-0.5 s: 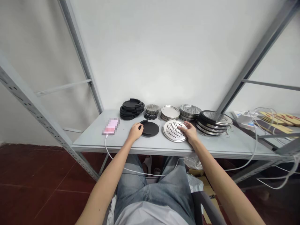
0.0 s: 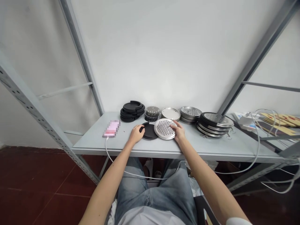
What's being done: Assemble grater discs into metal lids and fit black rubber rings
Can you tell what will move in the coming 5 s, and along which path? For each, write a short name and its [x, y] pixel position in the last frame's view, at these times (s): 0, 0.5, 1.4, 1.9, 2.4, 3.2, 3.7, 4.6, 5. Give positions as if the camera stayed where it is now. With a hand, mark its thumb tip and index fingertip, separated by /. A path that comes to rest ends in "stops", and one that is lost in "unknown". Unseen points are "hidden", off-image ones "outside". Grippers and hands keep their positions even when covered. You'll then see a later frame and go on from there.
round metal case with perforated lid: [165, 129] [160, 130] [157, 129] [159, 129] [158, 129] stops
left hand: [144, 129]/[145, 126] [151, 134]/[149, 125] [151, 132]/[149, 125] [158, 137]/[154, 124] [157, 138]/[153, 123] [155, 136]/[151, 126] [156, 135]/[153, 125] [154, 132]/[154, 125] [157, 136]/[153, 124]
right hand: [170, 125]/[173, 121] [163, 126]/[165, 125] [163, 128]/[163, 126] [166, 128]/[165, 125] [167, 129]/[165, 125] [167, 130]/[164, 126] [161, 131]/[160, 126] [158, 134]/[160, 126] [158, 134]/[159, 126]

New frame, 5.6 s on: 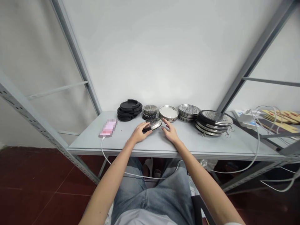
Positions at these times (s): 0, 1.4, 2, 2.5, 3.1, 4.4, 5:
black rubber holder ring: [150, 128] [151, 127] [151, 127] [151, 128] [151, 128] [150, 128] [166, 124]
round metal case with perforated lid: [154, 124] [154, 125] [154, 125] [154, 126] [154, 125] [154, 126] [169, 122]
left hand: [152, 131]/[150, 123] [152, 132]/[150, 123] [153, 132]/[150, 123] [154, 135]/[151, 124] [153, 133]/[150, 124] [152, 132]/[149, 122] [143, 123]/[144, 121]
right hand: [163, 128]/[162, 119] [162, 128]/[162, 120] [165, 127]/[165, 121] [166, 123]/[163, 120] [165, 125]/[162, 121] [157, 132]/[154, 127] [175, 130]/[172, 124]

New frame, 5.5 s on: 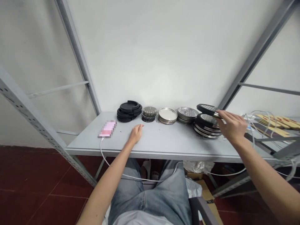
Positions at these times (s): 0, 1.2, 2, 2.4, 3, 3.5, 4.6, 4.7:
black rubber holder ring: [208, 110] [208, 116] [209, 116] [208, 116] [209, 116] [208, 115] [210, 116] [210, 116]
round metal case with perforated lid: [210, 109] [211, 115] [212, 114] [211, 114] [212, 115] [211, 114] [215, 116] [215, 116]
left hand: [141, 124]/[144, 126] [142, 125]/[145, 129] [143, 125]/[145, 130] [143, 125]/[145, 130] [143, 125]/[145, 130] [143, 125]/[145, 130] [148, 133]/[147, 128] [148, 133]/[147, 129]
right hand: [216, 117]/[216, 112] [206, 119]/[208, 114] [207, 121]/[206, 116] [205, 124]/[207, 117] [207, 123]/[207, 117] [208, 121]/[206, 116] [162, 131]/[162, 127] [162, 131]/[161, 128]

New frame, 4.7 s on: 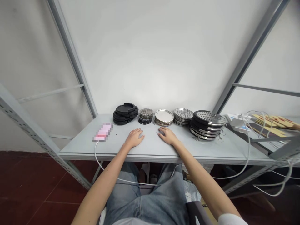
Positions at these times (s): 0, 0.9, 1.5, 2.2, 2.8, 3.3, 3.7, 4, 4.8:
plain shallow metal lid: [164, 115] [164, 115] [163, 115] [151, 132] stops
right hand: [159, 133]/[158, 130] [162, 119]/[161, 120] [161, 123]/[156, 120] [157, 134]/[154, 132] [160, 131]/[158, 131] stops

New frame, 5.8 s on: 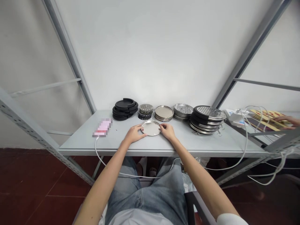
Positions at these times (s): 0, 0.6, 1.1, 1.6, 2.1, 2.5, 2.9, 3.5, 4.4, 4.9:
right hand: [161, 126]/[158, 126] [159, 116]/[157, 112] [160, 105]/[152, 109] [159, 107]/[152, 108] [157, 107]/[151, 108] [155, 107]/[151, 108] [154, 106]/[150, 108] [151, 107]/[150, 108] stops

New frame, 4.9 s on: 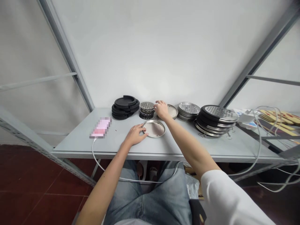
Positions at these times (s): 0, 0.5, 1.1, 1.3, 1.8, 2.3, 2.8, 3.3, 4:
spiked metal grater disc: [147, 105] [147, 105] [148, 106] [148, 106] [151, 106] [156, 128] [157, 131] [168, 118] [159, 129]
right hand: [155, 108]/[152, 108] [154, 107]/[151, 108] [154, 101]/[151, 101] [153, 101]/[151, 102] [162, 106]/[160, 108] [167, 127]/[165, 128] [169, 128]/[167, 128] [178, 122]/[177, 122] [169, 129]/[166, 127]

